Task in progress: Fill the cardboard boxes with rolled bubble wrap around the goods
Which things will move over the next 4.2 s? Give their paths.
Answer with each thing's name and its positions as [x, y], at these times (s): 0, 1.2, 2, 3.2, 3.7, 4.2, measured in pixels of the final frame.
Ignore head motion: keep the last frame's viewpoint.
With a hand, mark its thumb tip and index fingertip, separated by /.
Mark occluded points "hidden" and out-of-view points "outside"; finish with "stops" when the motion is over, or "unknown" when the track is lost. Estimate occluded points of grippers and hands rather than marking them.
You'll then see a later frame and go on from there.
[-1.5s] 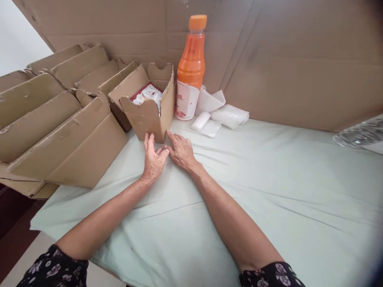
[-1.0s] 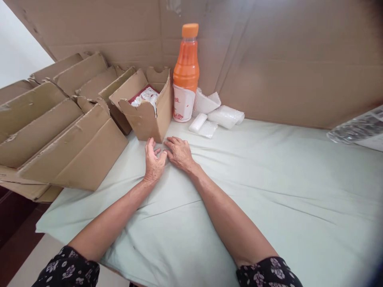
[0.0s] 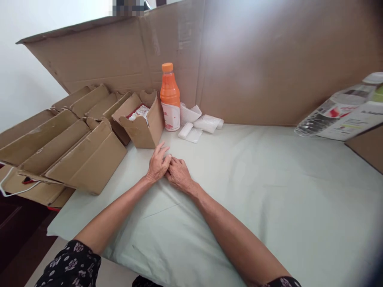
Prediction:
cardboard box with red snack bags: [370, 147] [370, 147] [370, 147] [370, 147] outside outside
right hand: [163, 170]/[162, 163] [164, 171]/[163, 166] [181, 192]/[179, 178] [304, 275]/[288, 258] outside outside

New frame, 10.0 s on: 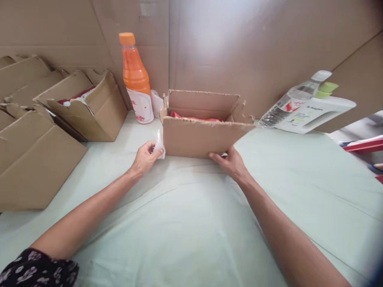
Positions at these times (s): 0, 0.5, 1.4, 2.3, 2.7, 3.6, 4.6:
cardboard box with red snack bags: [202, 128] [199, 119] stops
bubble wrap piece: [159, 145] [160, 144] [178, 202] [175, 197] [184, 203] [171, 199] [177, 209]
left hand: [165, 150]/[160, 149] [164, 151]/[161, 150] [166, 206]/[168, 200] [152, 183]/[150, 168] [159, 192]/[155, 167] [136, 172]/[137, 173] [154, 191]/[156, 172]
right hand: [210, 153]/[215, 144] [210, 147]/[214, 143] [196, 205]/[183, 180] [203, 185]/[201, 183] [200, 191]/[196, 185] [201, 207]/[193, 202] [194, 224]/[184, 215]

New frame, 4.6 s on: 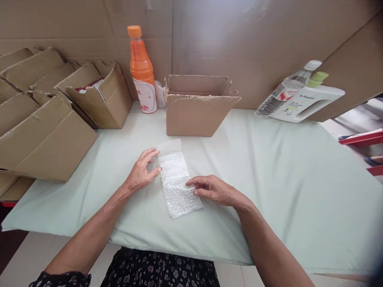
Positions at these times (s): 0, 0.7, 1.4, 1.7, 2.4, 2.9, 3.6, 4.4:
bubble wrap piece: [179, 182] [180, 183] [180, 184] [181, 184] [181, 183] [178, 184] [177, 172] [174, 167]
left hand: [160, 167]/[161, 152] [164, 178]/[167, 158] [166, 178]/[171, 169] [166, 179]/[171, 171] [165, 178]/[170, 172] [165, 178]/[171, 172] [168, 179]/[172, 173] [167, 177]/[169, 164]
right hand: [193, 192]/[185, 187] [191, 188]/[185, 185] [190, 189]/[184, 185] [190, 191]/[184, 186] [189, 189]/[184, 185] [192, 192]/[181, 187] [187, 176]/[193, 188] [184, 179]/[178, 179]

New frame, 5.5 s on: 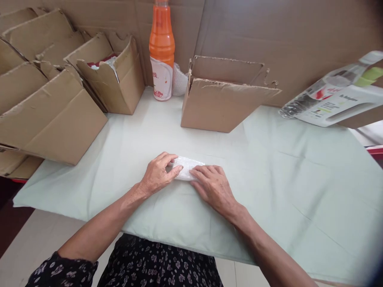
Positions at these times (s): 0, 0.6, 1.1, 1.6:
cardboard box with red snack bags: [224, 95] [224, 95] [228, 99] [217, 153]
bubble wrap piece: [187, 167] [189, 183] [225, 158] [317, 154]
left hand: [179, 165]/[179, 159] [186, 166]/[187, 155] [205, 98]/[213, 95] [174, 172]/[189, 178]
right hand: [194, 179]/[190, 173] [191, 182]/[191, 183] [233, 162]/[230, 164] [333, 168]/[333, 154]

